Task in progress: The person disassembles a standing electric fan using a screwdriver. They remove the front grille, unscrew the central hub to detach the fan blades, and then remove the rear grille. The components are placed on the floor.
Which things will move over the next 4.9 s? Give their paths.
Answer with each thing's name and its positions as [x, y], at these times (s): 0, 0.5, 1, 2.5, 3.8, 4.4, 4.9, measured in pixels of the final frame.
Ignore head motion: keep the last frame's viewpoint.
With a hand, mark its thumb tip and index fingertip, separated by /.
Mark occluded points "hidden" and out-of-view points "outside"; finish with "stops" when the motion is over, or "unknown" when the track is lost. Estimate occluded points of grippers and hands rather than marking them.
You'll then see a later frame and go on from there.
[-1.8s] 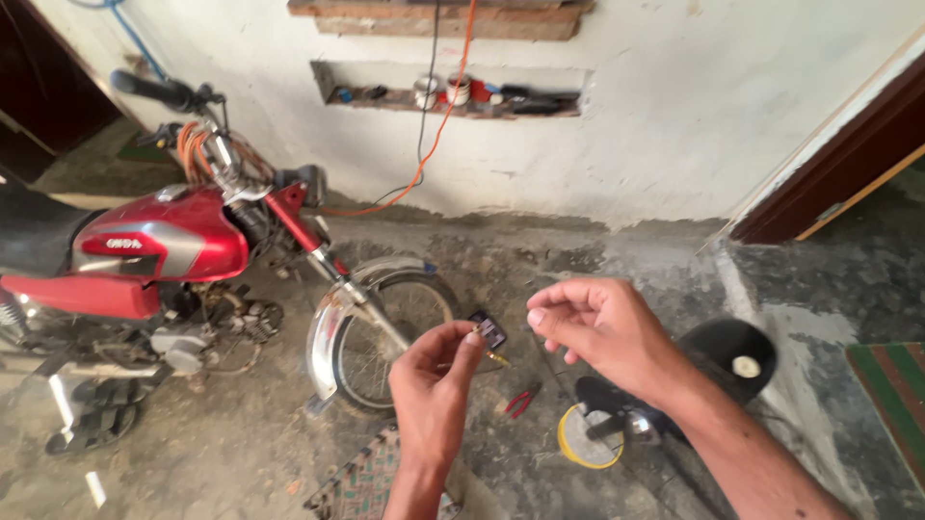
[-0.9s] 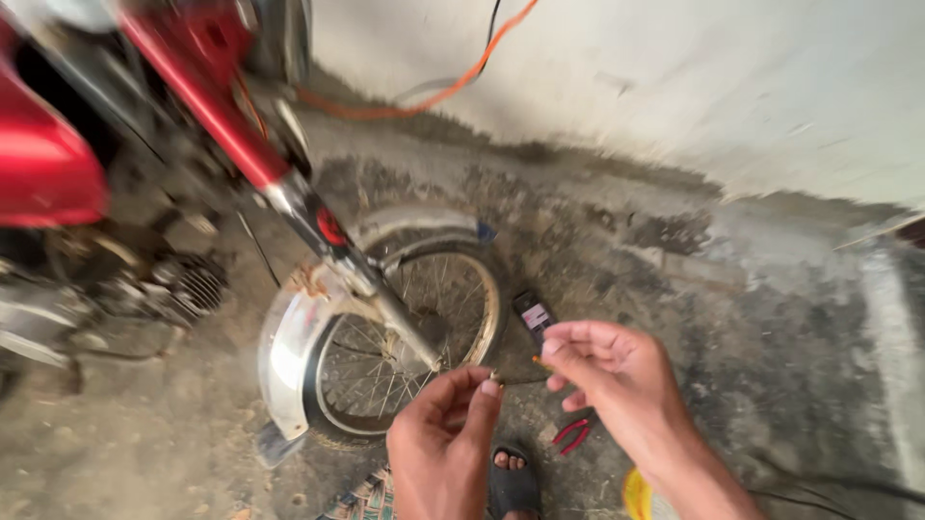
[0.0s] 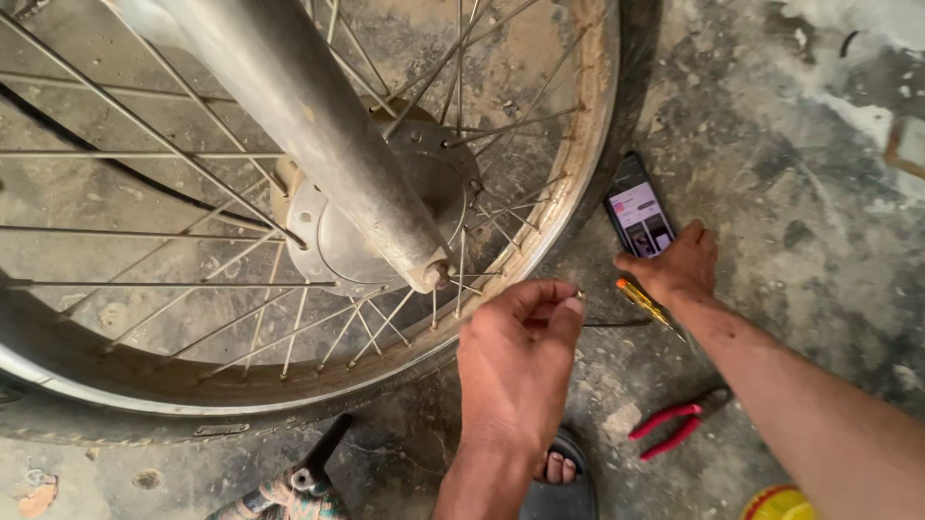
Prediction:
black smartphone: [639, 214] [642, 204] [636, 157] stops
small metal screw: [580, 295] [570, 312] [562, 306] hidden hidden hidden hidden
left hand: [571, 303]/[567, 289] [558, 323]/[558, 306] [554, 315]/[554, 305] unknown
right hand: [620, 262]/[686, 231] [619, 253]/[648, 261] [599, 253]/[621, 249] unknown

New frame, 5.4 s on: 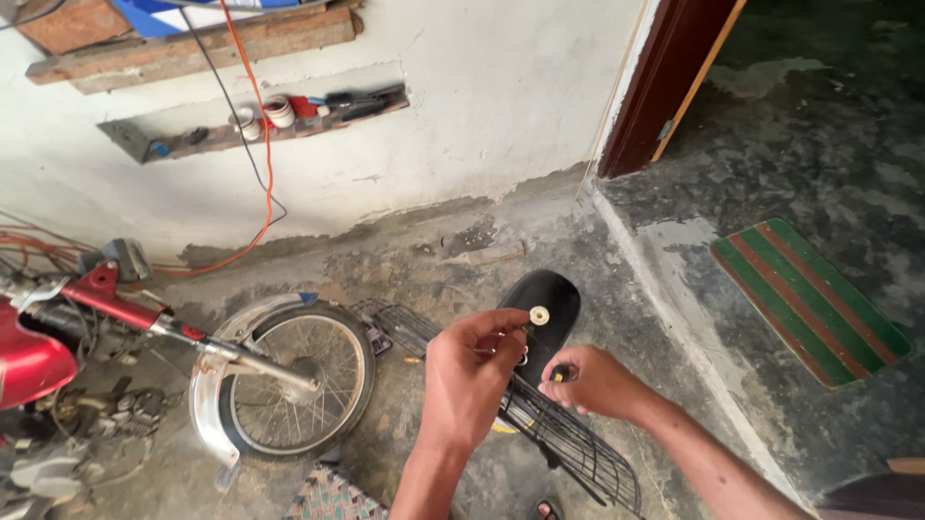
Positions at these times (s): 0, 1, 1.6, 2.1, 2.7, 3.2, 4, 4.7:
black and yellow screwdriver: [559, 378] [545, 403] stops
black standing fan with rear wire grille: [523, 354] [523, 354] [523, 354] [523, 354] [505, 354] [502, 362] [476, 331] [476, 331]
black fan blade assembly: [512, 410] [512, 410] [512, 410] [512, 410] [492, 415] [490, 425] [484, 426] [474, 403]
left hand: [516, 337]/[521, 320] [417, 405]/[421, 389] [404, 396]/[417, 354] [418, 388]/[417, 343] [435, 367]/[405, 330] [377, 328]/[389, 328] [462, 413]/[477, 395] [403, 355]/[405, 354]
right hand: [543, 391]/[548, 389] [466, 471]/[472, 450] [506, 493]/[510, 486] [494, 472]/[498, 467] [475, 446]/[480, 441] [497, 488]/[505, 475] [480, 483]/[482, 473] [452, 417]/[456, 397]

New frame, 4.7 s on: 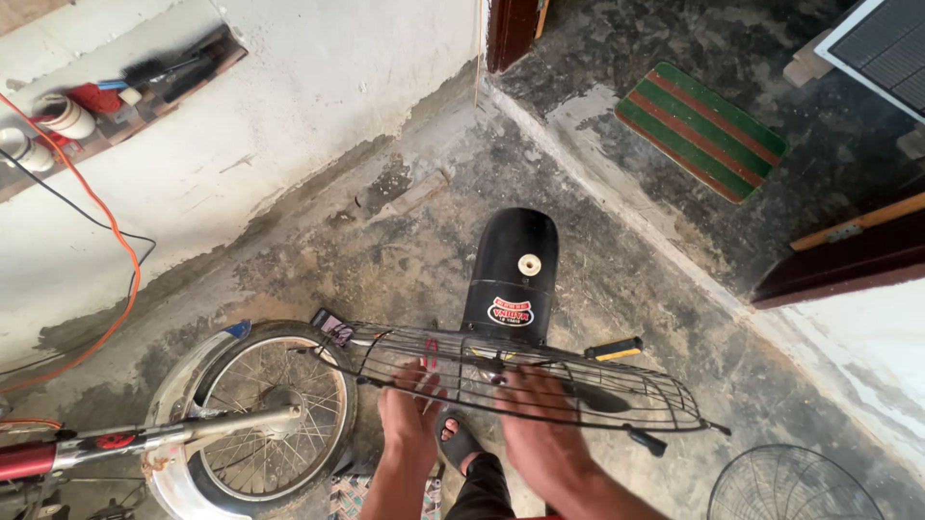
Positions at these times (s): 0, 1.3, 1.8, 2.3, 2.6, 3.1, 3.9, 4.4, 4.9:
black standing fan with rear wire grille: [509, 315] [507, 345] [507, 341] [506, 327] [503, 330] stops
black fan blade assembly: [500, 373] [480, 415] [495, 400] [501, 380] [497, 382] stops
left hand: [415, 368]/[412, 362] [400, 379]/[387, 352] [393, 353]/[344, 347] [389, 350]/[343, 348] [378, 349]/[352, 351] [442, 377]/[444, 363] [486, 386]/[473, 369] stops
right hand: [509, 416]/[504, 394] [492, 443]/[501, 433] [543, 423]/[551, 409] [540, 388]/[538, 371] [518, 378]/[519, 365] [504, 376]/[505, 363] [501, 374]/[503, 369] [504, 378]/[507, 373] [508, 377]/[508, 372]

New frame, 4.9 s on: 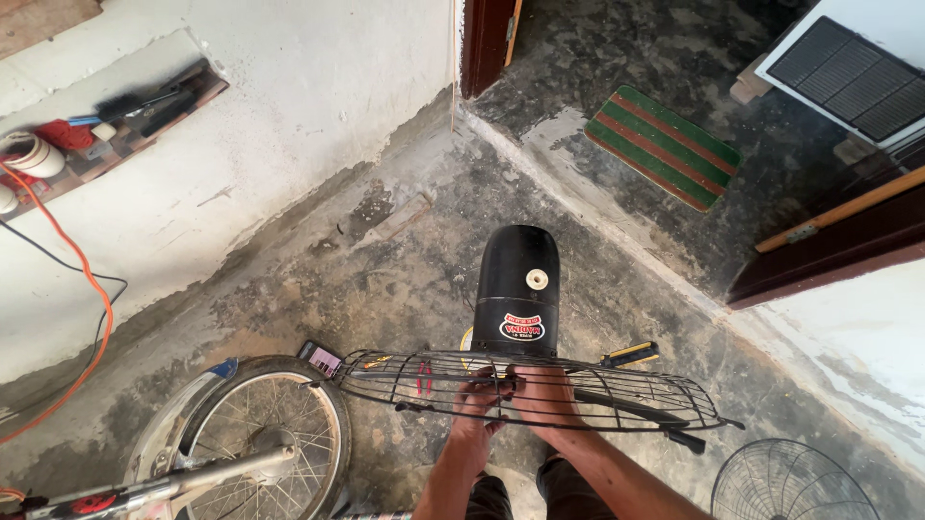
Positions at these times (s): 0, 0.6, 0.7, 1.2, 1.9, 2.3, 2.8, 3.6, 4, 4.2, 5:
black fan blade assembly: [507, 384] [513, 383] [512, 383] [512, 386] [516, 389] [519, 390] [518, 395] stops
left hand: [495, 391]/[481, 377] [494, 383]/[482, 376] [496, 386]/[484, 376] [501, 392]/[488, 377] [505, 396]/[491, 378] [504, 396]/[499, 381] [507, 402]/[506, 386] stops
right hand: [520, 381]/[518, 377] [525, 383]/[524, 373] [525, 383]/[526, 373] [529, 380]/[527, 376] [536, 384]/[536, 376] [536, 381]/[537, 372] [533, 388]/[537, 385] [533, 391]/[536, 387] [536, 395]/[537, 390] [535, 406]/[536, 399] [529, 417]/[534, 408]

